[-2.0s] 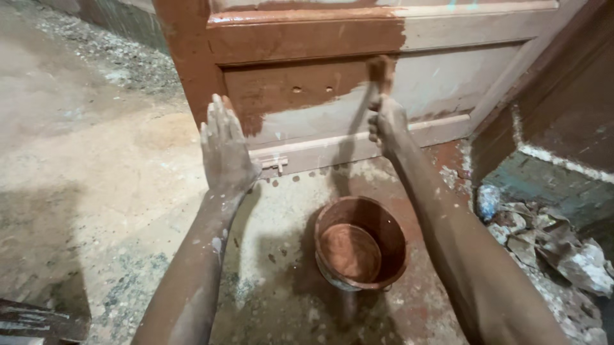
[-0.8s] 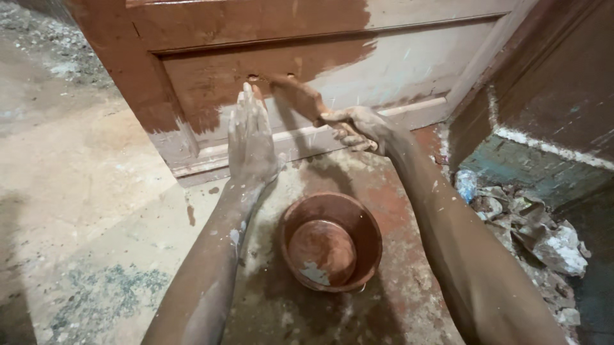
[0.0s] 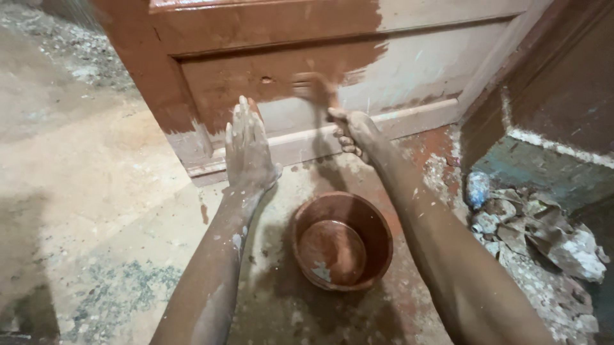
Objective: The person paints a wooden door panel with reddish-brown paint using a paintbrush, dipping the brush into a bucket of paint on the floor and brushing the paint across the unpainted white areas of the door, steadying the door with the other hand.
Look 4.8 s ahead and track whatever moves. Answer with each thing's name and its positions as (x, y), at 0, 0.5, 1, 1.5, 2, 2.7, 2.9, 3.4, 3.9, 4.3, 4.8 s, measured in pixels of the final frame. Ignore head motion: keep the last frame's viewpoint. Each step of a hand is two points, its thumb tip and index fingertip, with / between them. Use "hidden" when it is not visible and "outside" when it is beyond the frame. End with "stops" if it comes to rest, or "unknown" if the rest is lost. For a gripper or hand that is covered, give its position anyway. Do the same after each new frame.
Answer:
paint-covered flat paintbrush: (324, 96) (265, 119) (310, 119) (233, 145) (261, 124) (274, 125) (220, 158) (276, 132) (258, 134) (280, 127) (279, 125)
left hand: (274, 164)/(250, 110) (239, 169)/(222, 118) (248, 182)/(209, 122) (219, 188)/(197, 136) (220, 195)/(197, 145) (215, 193)/(193, 147) (215, 193)/(188, 144) (213, 197)/(187, 151) (211, 195)/(179, 146) (211, 196)/(181, 145) (212, 192)/(181, 141)
right hand: (332, 111)/(331, 125) (277, 138)/(284, 156) (283, 132)/(277, 142) (254, 155)/(255, 168) (252, 141)/(250, 160) (267, 146)/(271, 160) (237, 174)/(242, 173) (270, 151)/(270, 163) (268, 146)/(265, 163) (274, 147)/(281, 152) (279, 150)/(284, 158)

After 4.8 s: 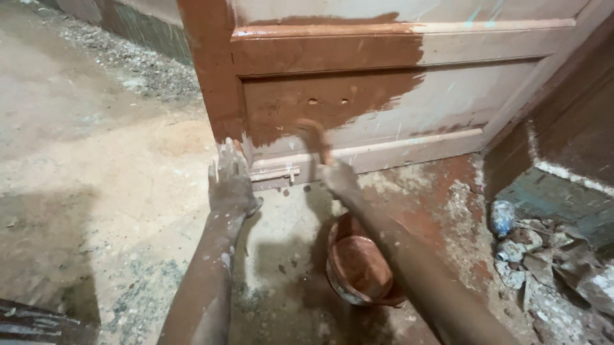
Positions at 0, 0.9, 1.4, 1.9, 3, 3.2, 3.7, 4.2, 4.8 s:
paint-covered flat paintbrush: (320, 144) (332, 142) (278, 156) (287, 150) (266, 173) (257, 171) (240, 119) (224, 105) (236, 150)
left hand: (259, 200)/(237, 152) (266, 197)/(249, 146) (265, 198)/(236, 142) (262, 197)/(239, 147) (243, 199)/(223, 151) (235, 190)/(211, 145) (217, 191)/(190, 141) (217, 189)/(185, 137) (216, 198)/(184, 141)
right hand: (319, 166)/(322, 174) (328, 164)/(333, 157) (286, 181)/(288, 180) (284, 173)/(286, 183) (276, 195)/(283, 195) (252, 182)/(260, 185) (243, 139)/(240, 168) (218, 127)/(229, 149) (231, 153)/(235, 173)

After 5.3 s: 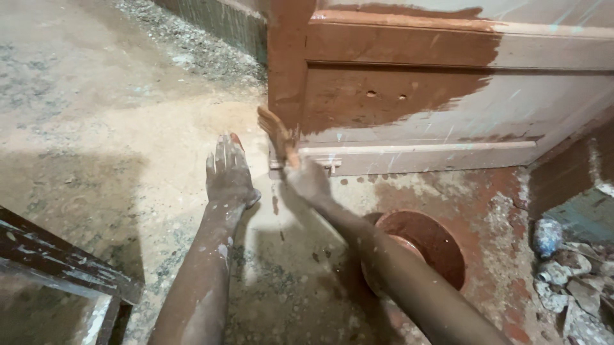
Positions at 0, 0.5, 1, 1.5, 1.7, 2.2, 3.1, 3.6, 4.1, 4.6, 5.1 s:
paint-covered flat paintbrush: (283, 142) (310, 154) (308, 147) (304, 152) (321, 128) (302, 153) (302, 150) (282, 151) (292, 150) (322, 148) (254, 159)
left hand: (254, 191)/(232, 141) (262, 191)/(239, 135) (257, 191)/(237, 136) (266, 189)/(245, 133) (263, 186)/(243, 130) (261, 190)/(251, 134) (264, 189)/(256, 135) (257, 190)/(240, 133) (258, 191)/(240, 136) (257, 201)/(242, 147) (249, 181)/(237, 143)
right hand: (289, 166)/(286, 163) (302, 172)/(299, 179) (305, 171)/(302, 177) (306, 172)/(304, 180) (322, 149)/(325, 158) (308, 180)/(311, 182) (308, 176)/(313, 177) (291, 176)/(292, 181) (286, 170)/(285, 182) (316, 170)/(315, 180) (259, 177)/(260, 183)

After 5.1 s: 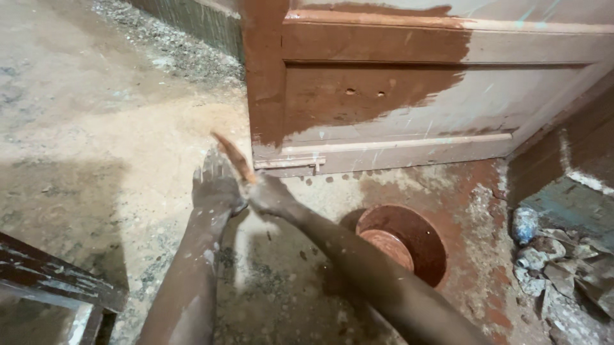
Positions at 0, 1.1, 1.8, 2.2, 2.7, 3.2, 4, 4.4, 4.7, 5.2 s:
paint-covered flat paintbrush: (240, 165) (378, 146) (376, 154) (414, 230) (391, 224) (391, 230) (401, 231) (399, 228) (402, 226) (423, 197)
reddish-brown paint bucket: (399, 249) (399, 249) (399, 249) (398, 244) (384, 224) stops
left hand: (236, 188)/(223, 150) (296, 186)/(290, 153) (358, 233)/(351, 216) (359, 212)/(355, 205) (347, 197)/(346, 192) (352, 214)/(349, 184) (346, 213)/(342, 175) (345, 215)/(339, 178) (348, 221)/(331, 205) (348, 217)/(339, 213)
right hand: (246, 183)/(248, 189) (372, 165)/(368, 173) (394, 170)/(393, 163) (442, 226)/(441, 223) (400, 219)/(400, 217) (405, 230)/(409, 229) (412, 224)/(421, 225) (414, 230)/(423, 226) (413, 228)/(421, 224) (472, 204)/(451, 197)

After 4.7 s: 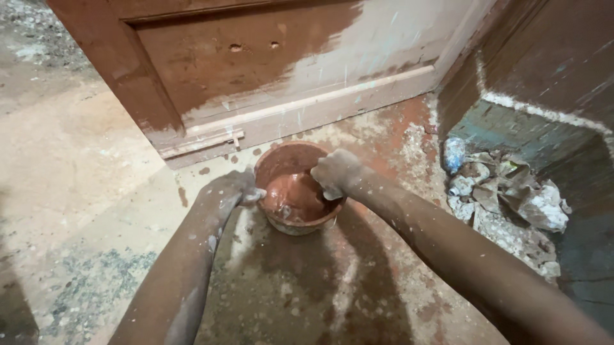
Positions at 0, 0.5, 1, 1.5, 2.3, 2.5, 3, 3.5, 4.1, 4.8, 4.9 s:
paint-covered flat paintbrush: (318, 186) (336, 152) (396, 150) (431, 162) (278, 90) (235, 109) (253, 88) (286, 105) (242, 121) (168, 143) (175, 141)
reddish-brown paint bucket: (300, 188) (301, 186) (350, 157) (377, 160) (372, 162) stops
left hand: (266, 193)/(247, 180) (264, 188)/(256, 187) (317, 157)/(307, 156) (334, 185)/(318, 170) (221, 140)/(163, 105) (219, 147)/(164, 110) (226, 148)/(182, 105) (212, 173)/(174, 130) (216, 172)/(172, 133) (187, 177)/(137, 136) (182, 179)/(133, 135)
right hand: (328, 186)/(336, 180) (382, 149)/(364, 146) (442, 145)/(425, 137) (470, 173)/(459, 160) (301, 102)/(305, 124) (258, 112)/(258, 134) (272, 102)/(275, 116) (290, 115)/(289, 133) (256, 136)/(258, 136) (171, 148)/(183, 159) (178, 146)/(187, 152)

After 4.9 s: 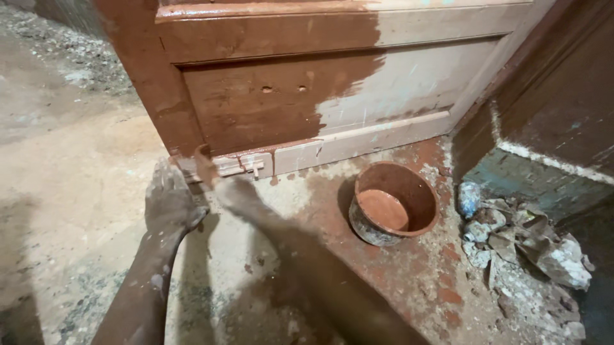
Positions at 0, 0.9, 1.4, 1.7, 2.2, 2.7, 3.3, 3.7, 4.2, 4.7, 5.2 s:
paint-covered flat paintbrush: (206, 170) (209, 151) (305, 112) (194, 122) (309, 109) (179, 186) (274, 173) (208, 193) (255, 188) (261, 192) (198, 210)
left hand: (209, 205)/(171, 161) (213, 182)/(175, 134) (221, 175)/(194, 120) (189, 163)/(153, 123) (218, 200)/(190, 157) (182, 241)/(170, 205) (220, 236)/(193, 194) (200, 250)/(176, 205) (216, 244)/(194, 198) (202, 248)/(186, 214) (202, 233)/(187, 200)
right hand: (209, 175)/(215, 180) (221, 174)/(219, 167) (298, 133)/(302, 134) (211, 157)/(219, 155) (302, 134)/(309, 135) (196, 214)/(204, 216) (267, 201)/(272, 201) (218, 220)/(225, 223) (257, 216)/(261, 220) (257, 218)/(261, 220) (210, 228)/(214, 229)

